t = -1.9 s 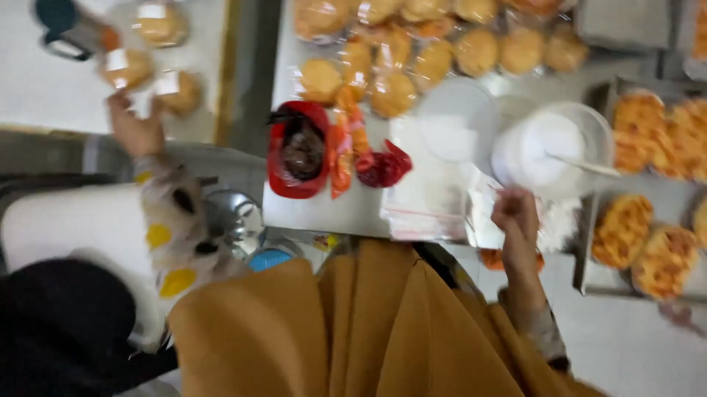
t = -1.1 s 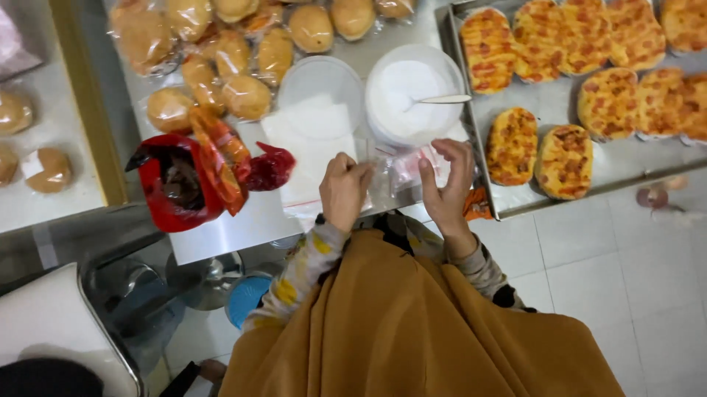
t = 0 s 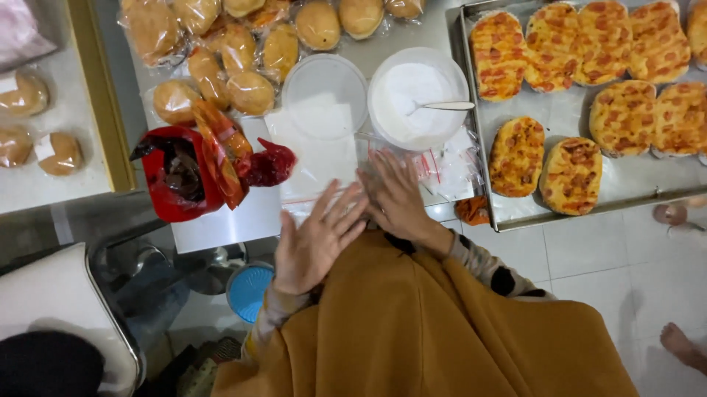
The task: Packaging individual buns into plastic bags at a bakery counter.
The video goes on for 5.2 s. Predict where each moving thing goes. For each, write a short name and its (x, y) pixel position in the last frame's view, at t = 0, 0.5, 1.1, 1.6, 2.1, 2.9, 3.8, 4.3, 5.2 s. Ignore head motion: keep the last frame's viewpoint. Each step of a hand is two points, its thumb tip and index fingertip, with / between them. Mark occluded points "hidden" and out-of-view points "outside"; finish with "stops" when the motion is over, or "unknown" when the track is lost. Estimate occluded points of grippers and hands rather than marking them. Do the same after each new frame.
round bun in clear plastic bag: (251, 94) (251, 94) (256, 90) (371, 181) (349, 181) (335, 173) (351, 178) (360, 184) (340, 179)
left hand: (275, 213)/(338, 180) (267, 134)/(237, 111) (277, 108)/(255, 79) (341, 160)/(334, 126) (357, 183)/(338, 153) (325, 173)/(328, 155) (331, 169)/(354, 162) (373, 205)/(356, 167) (302, 151)/(347, 150)
right hand: (358, 201)/(356, 169) (407, 196)/(404, 182) (399, 201)/(395, 183) (366, 190)/(370, 161) (391, 208)/(396, 185) (459, 157)/(462, 150) (464, 170)/(473, 158) (458, 165)/(466, 149) (391, 201)/(376, 205)

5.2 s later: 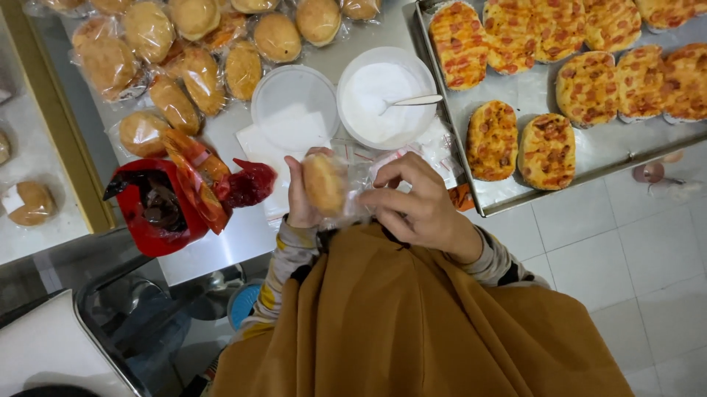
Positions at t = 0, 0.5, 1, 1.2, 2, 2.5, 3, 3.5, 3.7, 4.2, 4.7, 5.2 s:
round bun in clear plastic bag: (324, 183) (329, 185) (335, 172) (327, 177) (325, 170) (325, 164) (327, 161) (335, 164) (332, 166) (324, 174) (325, 184) (325, 190)
left hand: (282, 159)/(327, 153) (282, 174)/(326, 155) (298, 151)/(338, 148) (296, 145)/(340, 164) (296, 158)/(334, 156) (290, 145)/(334, 155) (298, 150)/(343, 153) (322, 164)/(342, 160) (316, 168)/(341, 163) (297, 176)/(307, 149) (299, 170)/(328, 150) (290, 174)/(327, 154)
right hand: (376, 198)/(362, 204) (342, 206)/(344, 170) (346, 199)/(366, 154) (336, 229)/(340, 191) (326, 230)/(339, 186) (330, 219)/(339, 180) (333, 210)/(346, 187) (339, 207)/(341, 182) (338, 209)/(341, 186) (334, 216)/(345, 174) (334, 246)/(331, 221) (330, 219)/(329, 182)

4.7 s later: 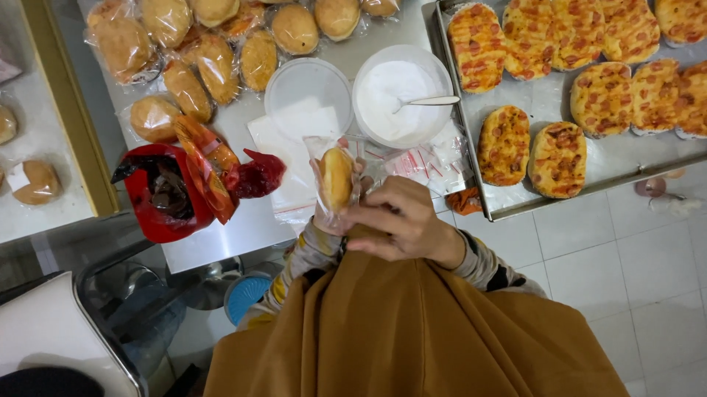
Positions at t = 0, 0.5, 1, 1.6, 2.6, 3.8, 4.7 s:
round bun in clear plastic bag: (337, 179) (336, 185) (335, 184) (343, 185) (340, 177) (358, 176) (354, 172)
left hand: (310, 164)/(340, 146) (300, 167)/(338, 149) (289, 159)/(323, 154) (285, 166)/(320, 151) (310, 174)/(342, 148) (357, 184)/(367, 184) (356, 183)/(352, 155)
right hand: (345, 242)/(343, 216) (342, 214)/(345, 177) (348, 205)/(347, 177) (356, 205)/(365, 172) (357, 197)/(353, 185) (384, 158)/(372, 148) (377, 240)/(389, 178)

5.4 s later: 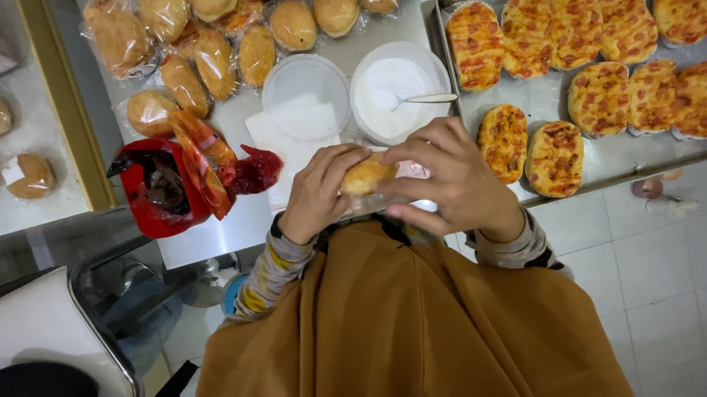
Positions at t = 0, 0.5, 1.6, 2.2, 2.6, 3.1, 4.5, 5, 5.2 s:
round bun in clear plastic bag: (367, 174) (358, 171) (356, 175) (353, 176) (364, 167) (355, 163) (355, 164) (353, 157) (352, 155)
left hand: (363, 181)/(365, 152) (366, 186)/(341, 145) (344, 160)/(356, 141) (331, 150)/(363, 151) (340, 146)/(378, 170) (336, 142)/(367, 159) (337, 142)/(367, 139) (333, 142)/(358, 145) (333, 139)/(362, 144)
right hand: (385, 205)/(386, 190) (378, 218)/(375, 174) (379, 177)/(372, 160) (384, 184)/(370, 187) (381, 174)/(380, 144) (371, 145)/(372, 130) (363, 182)/(371, 159) (370, 150)/(372, 139) (373, 165)/(374, 161)

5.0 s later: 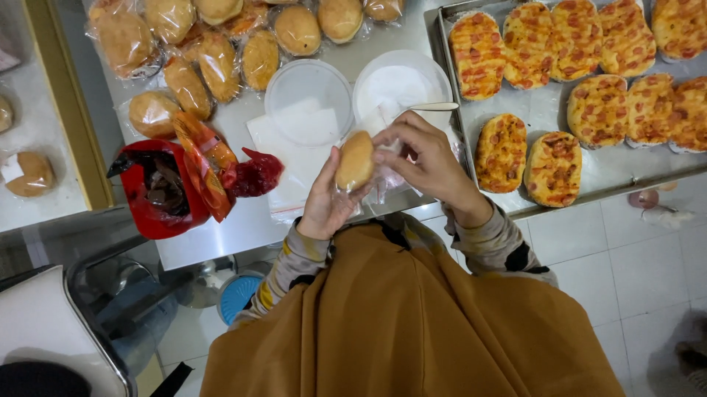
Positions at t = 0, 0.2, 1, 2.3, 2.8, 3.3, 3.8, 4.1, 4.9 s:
round bun in clear plastic bag: (355, 161) (354, 160) (354, 161) (363, 165) (358, 172) (351, 179) (349, 186) (352, 192) (355, 202)
left hand: (336, 146)/(360, 149) (335, 144)/(364, 148) (334, 142)/(363, 145) (335, 153)/(367, 141) (285, 173)/(296, 128) (309, 167)/(337, 142) (315, 158)/(350, 148) (325, 152)/(360, 147) (330, 152)/(367, 160)
right hand: (372, 155)/(374, 144) (375, 170)/(376, 167) (375, 180)/(374, 184) (388, 160)/(384, 145) (382, 176)/(387, 139) (367, 207)/(379, 179) (367, 222)/(361, 210) (368, 226)/(361, 216) (357, 237)/(363, 201)

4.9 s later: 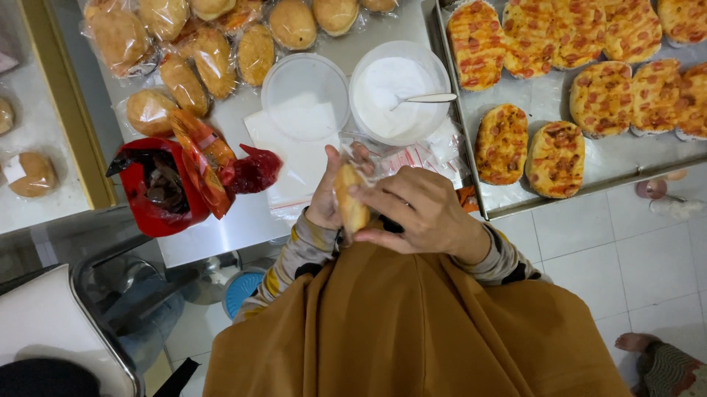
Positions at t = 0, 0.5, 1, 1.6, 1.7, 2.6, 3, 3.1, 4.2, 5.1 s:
round bun in clear plastic bag: (351, 197) (353, 169) (349, 175) (353, 175) (358, 170) (362, 168) (341, 189) (343, 181) (355, 176) (352, 158)
left hand: (327, 148)/(363, 155) (327, 140)/(362, 150) (329, 144)/(361, 157) (329, 141)/(358, 145) (334, 143)/(362, 140) (348, 171)/(346, 154) (300, 180)/(322, 172) (288, 181)/(313, 170) (349, 189)/(338, 177) (318, 164)/(322, 150)
right hand: (352, 232)/(357, 196) (365, 201)/(367, 197) (350, 204)/(358, 172) (362, 203)/(366, 186) (376, 178)/(377, 161) (387, 175)/(387, 159) (362, 195)/(365, 174) (363, 186)/(367, 169) (359, 191)/(375, 173) (372, 169)/(375, 136)

